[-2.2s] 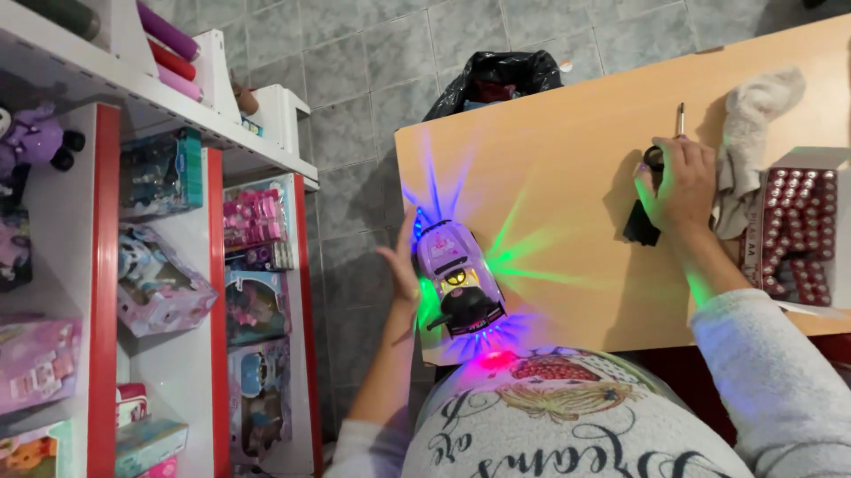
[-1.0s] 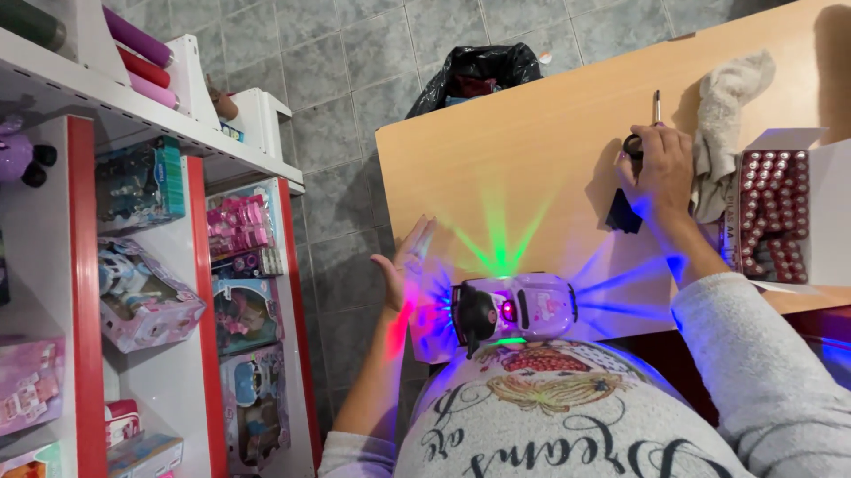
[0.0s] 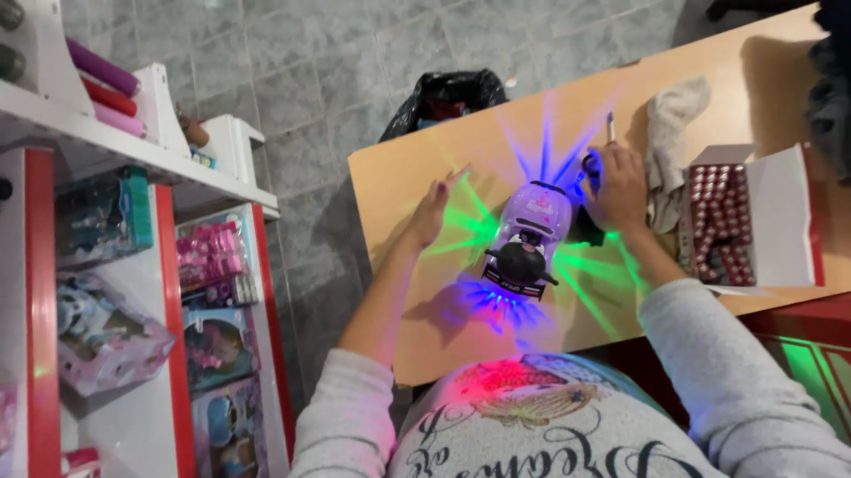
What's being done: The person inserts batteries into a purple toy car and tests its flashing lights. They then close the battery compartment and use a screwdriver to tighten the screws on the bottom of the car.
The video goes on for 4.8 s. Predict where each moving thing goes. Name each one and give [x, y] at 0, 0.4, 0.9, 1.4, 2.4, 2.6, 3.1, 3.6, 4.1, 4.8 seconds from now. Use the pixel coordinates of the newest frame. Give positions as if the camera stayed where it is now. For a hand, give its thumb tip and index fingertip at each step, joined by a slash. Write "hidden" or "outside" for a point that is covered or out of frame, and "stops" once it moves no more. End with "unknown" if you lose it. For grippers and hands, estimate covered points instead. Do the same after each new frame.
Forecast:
purple toy car: [529, 239] [538, 187] [544, 177] [510, 231] [424, 289] [441, 284] [502, 299] [550, 291] [567, 274] [500, 258]
left hand: [447, 179]/[468, 168] [512, 100]/[535, 106] [532, 98]/[563, 101] [407, 218]/[442, 176] [330, 305]/[359, 254] [341, 296]/[372, 247] [382, 239]/[419, 201] [502, 343]/[510, 236] [551, 305]/[536, 240] [457, 262]/[506, 251]
right hand: [587, 177]/[591, 149] [586, 182]/[595, 147] [586, 180]/[592, 149] [585, 184]/[590, 148] [589, 174]/[591, 147] [588, 174]/[590, 147] [586, 177]/[589, 148] [589, 172]/[595, 143] [606, 161]/[607, 140] [567, 292]/[574, 267]

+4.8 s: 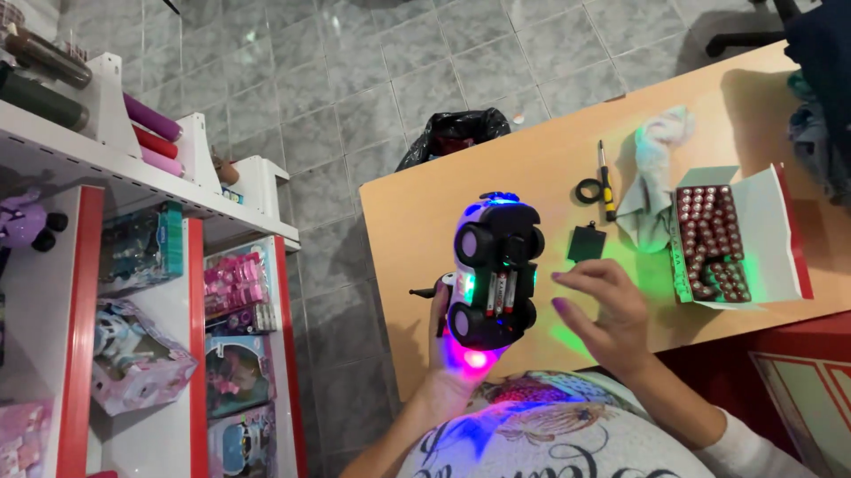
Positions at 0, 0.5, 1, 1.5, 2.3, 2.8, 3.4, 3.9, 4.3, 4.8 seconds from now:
purple toy car: [493, 271] [483, 282] [485, 283] [471, 285] [465, 290] [468, 292] [455, 293] [440, 286] [444, 285] [445, 282]
black battery cover: [586, 243] [586, 243] [586, 243] [586, 243] [577, 257] [497, 312] [501, 306] [484, 306] [473, 320] [456, 308]
left hand: [449, 270]/[495, 262] [436, 290]/[486, 282] [439, 296]/[485, 294] [427, 314]/[461, 287] [424, 317]/[471, 300] [426, 305]/[470, 302] [416, 309]/[454, 295] [403, 312]/[444, 300] [420, 309]/[451, 302] [425, 316]/[449, 311]
right hand: [553, 300]/[559, 277] [508, 350]/[525, 267] [508, 349]/[527, 266] [612, 241]/[611, 222] [594, 257]/[594, 250] [516, 311]/[512, 279] [526, 303]/[534, 296] [512, 329]/[505, 303] [486, 350]/[478, 334] [472, 343]/[467, 327]

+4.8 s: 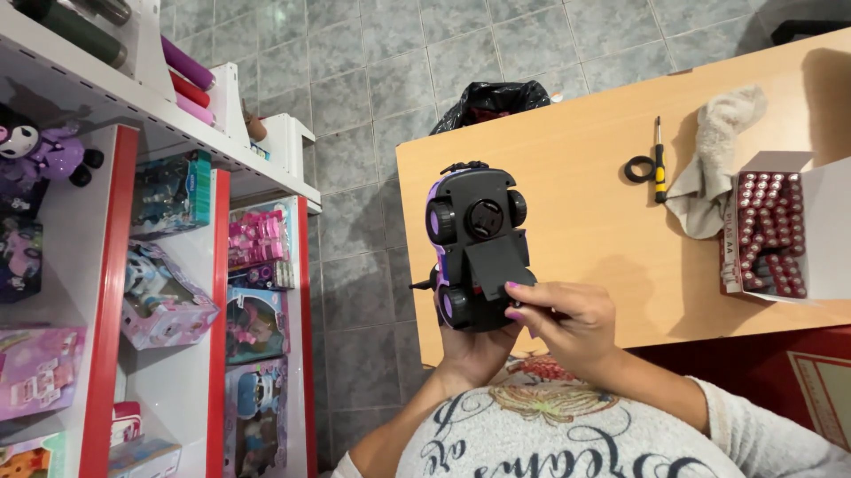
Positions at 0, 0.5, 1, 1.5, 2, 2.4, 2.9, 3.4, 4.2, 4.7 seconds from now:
purple toy car: [477, 248] [474, 249] [474, 252] [472, 254] [472, 258] [485, 262] [513, 278] [521, 270] [489, 329] [487, 329]
black battery cover: [497, 268] [488, 269] [488, 277] [489, 277] [492, 280] [503, 286] [528, 308] [527, 292] [497, 339] [496, 353]
left hand: [457, 278]/[482, 276] [444, 290]/[487, 273] [445, 290]/[500, 273] [451, 289]/[487, 277] [453, 291]/[487, 282] [450, 285]/[506, 271] [481, 294]/[521, 284] [488, 338]/[499, 322] [474, 346]/[472, 288] [479, 342]/[453, 287]
right hand: [509, 306]/[506, 289] [503, 317]/[495, 281] [505, 326]/[496, 294] [509, 326]/[500, 291] [513, 329]/[504, 293] [514, 325]/[518, 310] [518, 352]/[564, 217] [519, 317]/[552, 226] [493, 338]/[498, 272] [558, 283]/[525, 281]

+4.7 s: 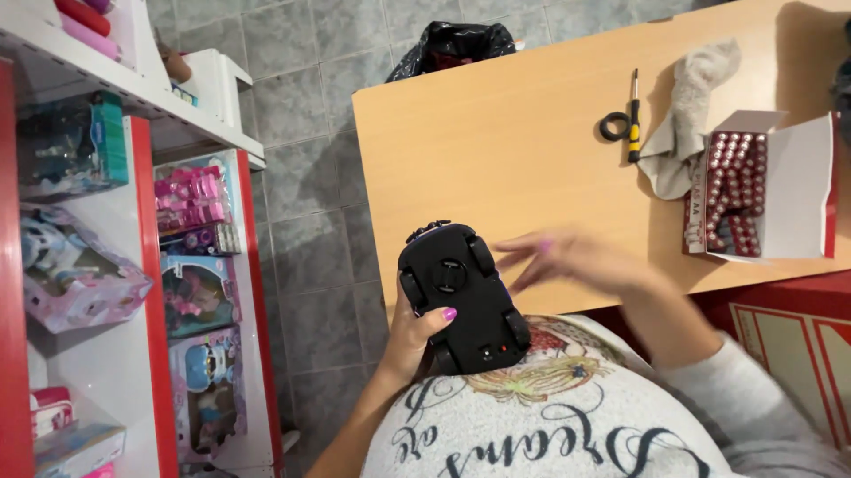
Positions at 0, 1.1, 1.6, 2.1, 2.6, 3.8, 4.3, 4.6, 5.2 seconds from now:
purple toy car: [461, 297] [486, 286] [486, 287] [486, 288] [486, 289] [487, 289] [480, 320] [472, 332] [460, 337]
black battery cover: [473, 323] [493, 308] [494, 311] [494, 312] [493, 314] [494, 313] [485, 348] [473, 361] [461, 367]
yellow and black screwdriver: [634, 119] [610, 268] [561, 297] [553, 302] [552, 305] [545, 357] [535, 414] [510, 424] [472, 432]
left hand: [455, 312]/[423, 253] [484, 304]/[435, 228] [485, 306]/[434, 230] [484, 307]/[435, 229] [485, 308]/[435, 229] [485, 303]/[431, 211] [473, 334]/[466, 228] [463, 345]/[471, 240] [451, 352]/[461, 248]
right hand: [538, 248]/[500, 244] [656, 266]/[645, 241] [605, 290]/[596, 272] [593, 299]/[582, 280] [590, 302]/[578, 284] [580, 404]/[572, 383] [568, 435]/[552, 410] [536, 436]/[540, 437] [509, 468]/[508, 437]

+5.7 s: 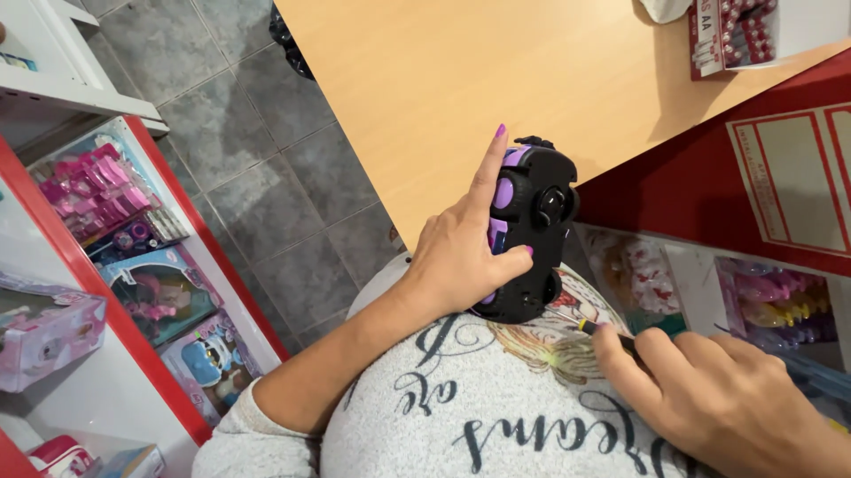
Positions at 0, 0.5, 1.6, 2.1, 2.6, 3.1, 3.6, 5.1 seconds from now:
purple toy car: [529, 232] [528, 222] [521, 216] [525, 220] [526, 222] [526, 222] [522, 218] [498, 202]
black battery cover: [540, 263] [539, 251] [531, 246] [535, 250] [535, 252] [536, 251] [531, 248] [512, 231]
yellow and black screwdriver: [605, 335] [593, 310] [596, 296] [589, 306] [587, 309] [584, 308] [593, 316] [633, 273]
left hand: [523, 252]/[503, 129] [522, 241]/[504, 120] [514, 240]/[494, 117] [518, 240]/[501, 121] [518, 240]/[507, 129] [520, 241]/[504, 135] [518, 235]/[496, 133] [495, 212]/[451, 124]
right hand: [636, 349]/[613, 336] [600, 334]/[608, 302] [613, 317]/[611, 286] [619, 312]/[601, 297] [594, 313]/[639, 331] [644, 329]/[618, 320] [607, 333]/[629, 335] [609, 310]/[617, 274]

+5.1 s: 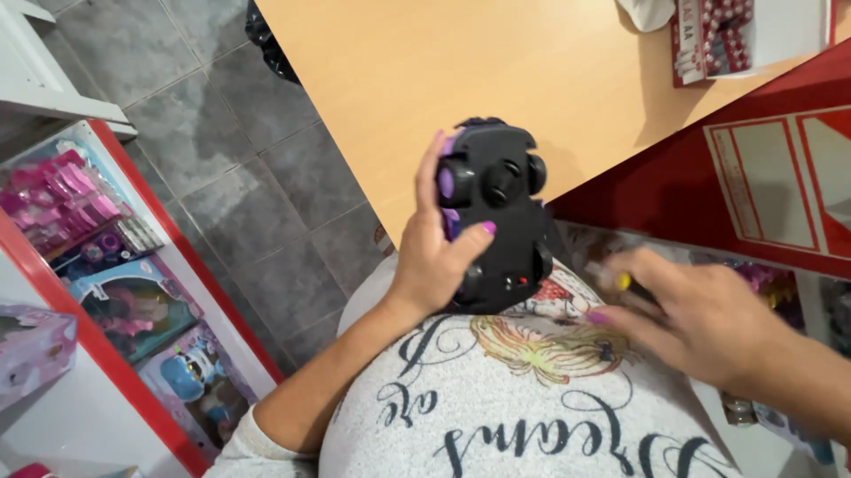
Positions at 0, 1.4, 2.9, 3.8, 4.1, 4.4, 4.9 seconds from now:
purple toy car: [492, 216] [501, 224] [451, 139] [485, 170] [439, 154] [421, 112] [454, 106]
yellow and black screwdriver: [625, 283] [559, 317] [583, 118] [544, 108] [550, 110] [549, 104] [565, 98]
left hand: [490, 227]/[442, 138] [504, 252]/[441, 138] [481, 181]/[502, 158] [464, 188]/[465, 113] [402, 154]/[396, 102] [398, 143]/[343, 88] [446, 164]/[390, 90]
right hand: [603, 321]/[609, 284] [552, 330]/[518, 288] [592, 150]/[592, 109] [562, 131]/[547, 103] [567, 132]/[554, 107] [568, 124]/[553, 100] [579, 120]/[572, 94]

